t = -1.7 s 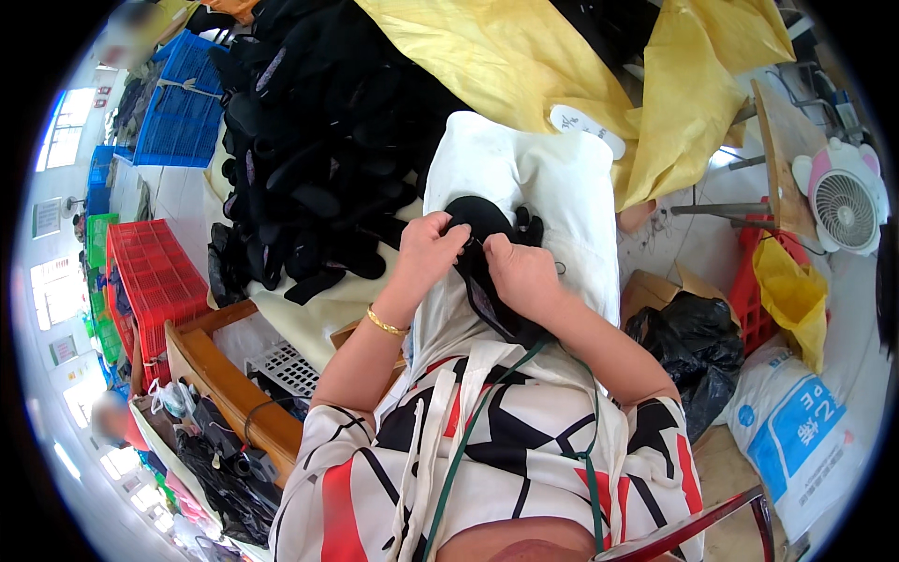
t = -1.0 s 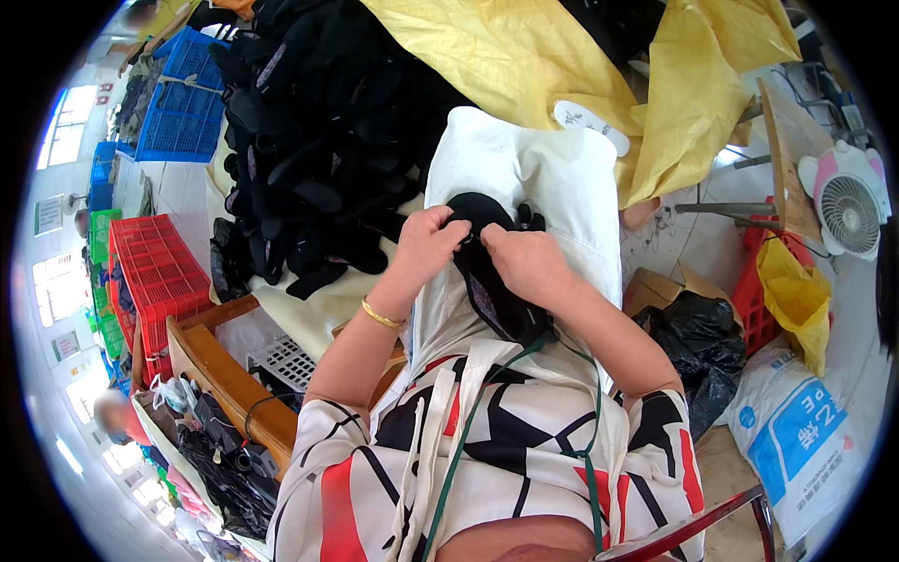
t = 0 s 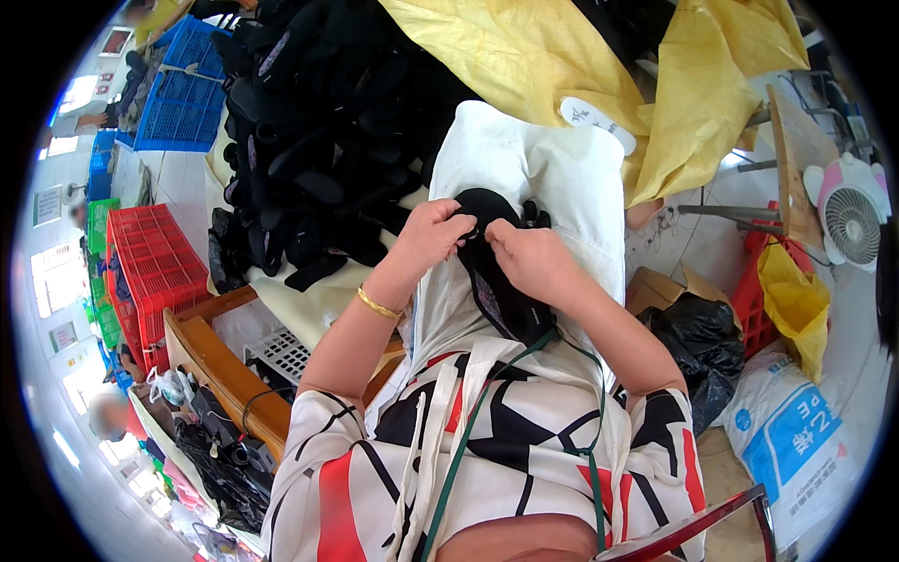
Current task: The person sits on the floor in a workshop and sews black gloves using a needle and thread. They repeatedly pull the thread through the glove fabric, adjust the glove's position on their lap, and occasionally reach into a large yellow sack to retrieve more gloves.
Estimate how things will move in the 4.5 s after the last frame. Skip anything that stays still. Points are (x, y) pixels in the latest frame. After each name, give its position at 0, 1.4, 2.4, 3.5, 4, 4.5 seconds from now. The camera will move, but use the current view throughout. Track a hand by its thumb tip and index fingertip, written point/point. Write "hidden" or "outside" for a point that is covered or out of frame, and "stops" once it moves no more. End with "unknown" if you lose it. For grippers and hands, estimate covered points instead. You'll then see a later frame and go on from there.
black fabric shoe upper: (499, 267) (494, 261) (504, 266) (508, 285) (486, 278) (496, 307)
needle with black thread: (475, 233) (475, 234) (553, 193) (516, 178) (562, 254) (552, 323)
left hand: (472, 219)/(463, 233) (473, 218)/(471, 227) (479, 218)/(465, 236) (487, 242)/(478, 211) (500, 227)/(525, 211) (520, 279)/(540, 273)
right hand: (498, 246)/(497, 237) (491, 245)/(493, 235) (576, 172)/(566, 186) (524, 167)/(506, 188) (565, 261)/(551, 290) (556, 325)/(546, 349)

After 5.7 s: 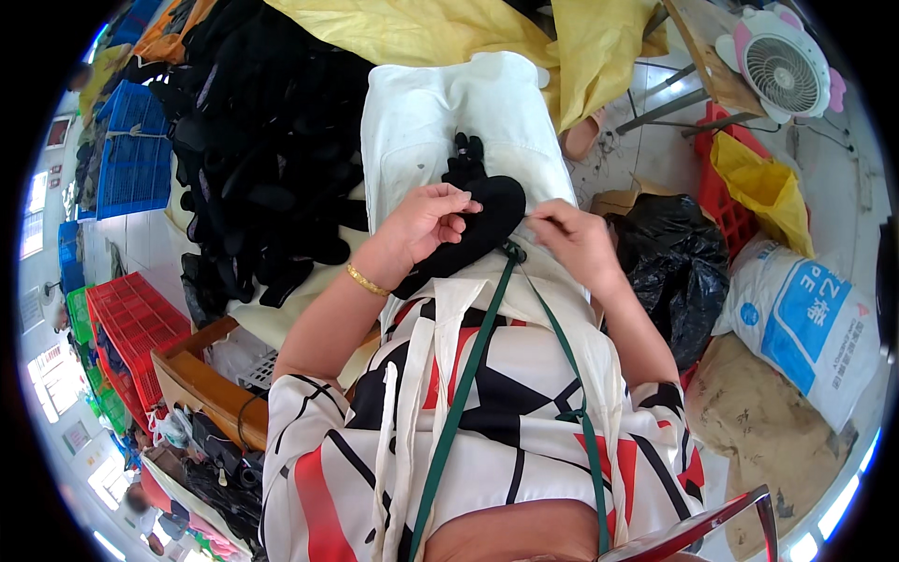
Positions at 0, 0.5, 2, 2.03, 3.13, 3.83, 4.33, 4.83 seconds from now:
black fabric shoe upper: (468, 235) (449, 239) (464, 231) (464, 231) (464, 232) (475, 226) (469, 223) (469, 230)
needle with black thread: (524, 216) (467, 201) (601, 203) (582, 200) (476, 204) (661, 208) (675, 197) (702, 186)
left hand: (466, 194)/(466, 204) (461, 200)/(460, 207) (469, 192)/(465, 186) (468, 191)/(465, 185) (470, 202)/(467, 207) (483, 214)/(480, 212) (482, 200)/(475, 200) (486, 194)/(482, 193)
right hand: (539, 223)/(536, 214) (483, 202)/(487, 201) (619, 207)/(622, 196) (590, 205)/(593, 193) (498, 205)/(498, 201) (670, 211)/(666, 208) (680, 201)/(675, 201) (729, 175)/(726, 174)

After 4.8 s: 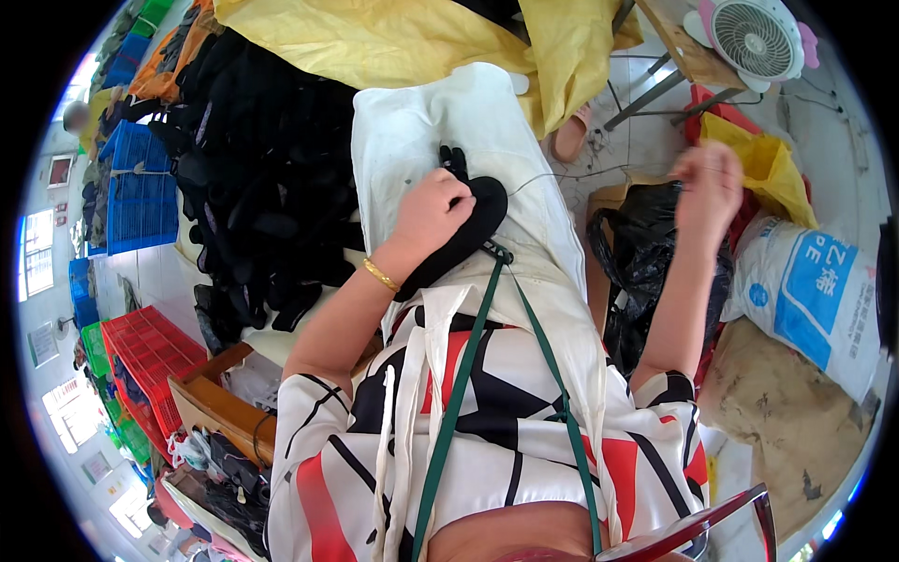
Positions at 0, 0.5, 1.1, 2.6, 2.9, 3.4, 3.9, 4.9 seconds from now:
black fabric shoe upper: (457, 237) (452, 236) (455, 234) (460, 229) (460, 219) (439, 216) (395, 164) outside
needle with black thread: (680, 164) (529, 179) (528, 187) (531, 209) (637, 179) (505, 196) (454, 152) hidden
small metal thread snips: (496, 251) (496, 251) (510, 220) (504, 249) stops
left hand: (469, 201)/(465, 200) (461, 196)/(457, 195) (465, 196)/(462, 198) (463, 237)/(455, 238) (460, 241)/(454, 231) (459, 229)/(449, 237) (373, 187)/(391, 165) (387, 197)/(395, 198)
right hand: (706, 148)/(703, 147) (499, 213)/(516, 210) (506, 230)/(501, 215) (533, 222)/(533, 220) (638, 180)/(633, 176) (491, 211)/(505, 205) (462, 150)/(453, 161) outside

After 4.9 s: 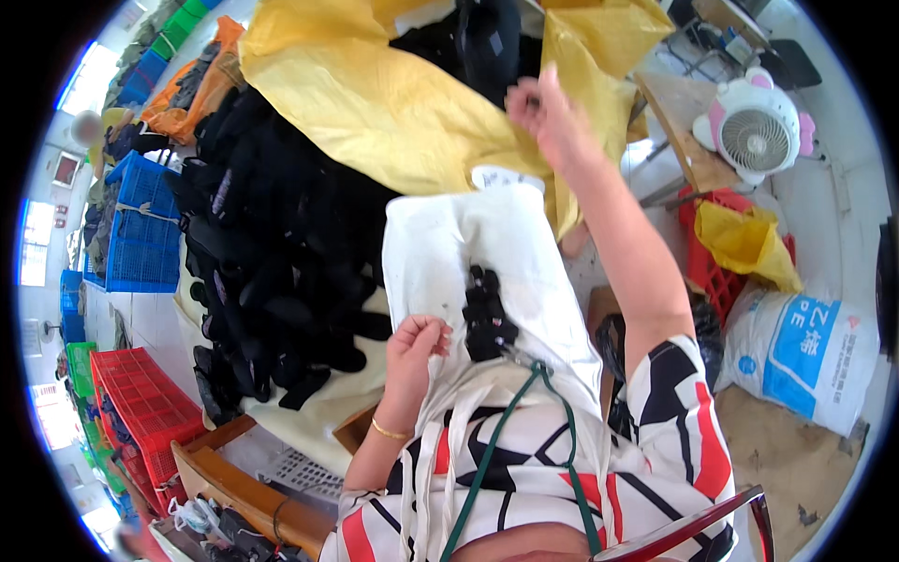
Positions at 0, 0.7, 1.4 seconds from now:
needle with black thread: hidden (622, 287) (520, 314)
small black bow with silver center: hidden (476, 282) (490, 335)
left hand: (433, 323)/(440, 325) (467, 269)/(471, 266) (477, 332)/(481, 332)
right hand: (545, 70)/(511, 86) (628, 283)/(621, 288) (506, 338)/(503, 323)

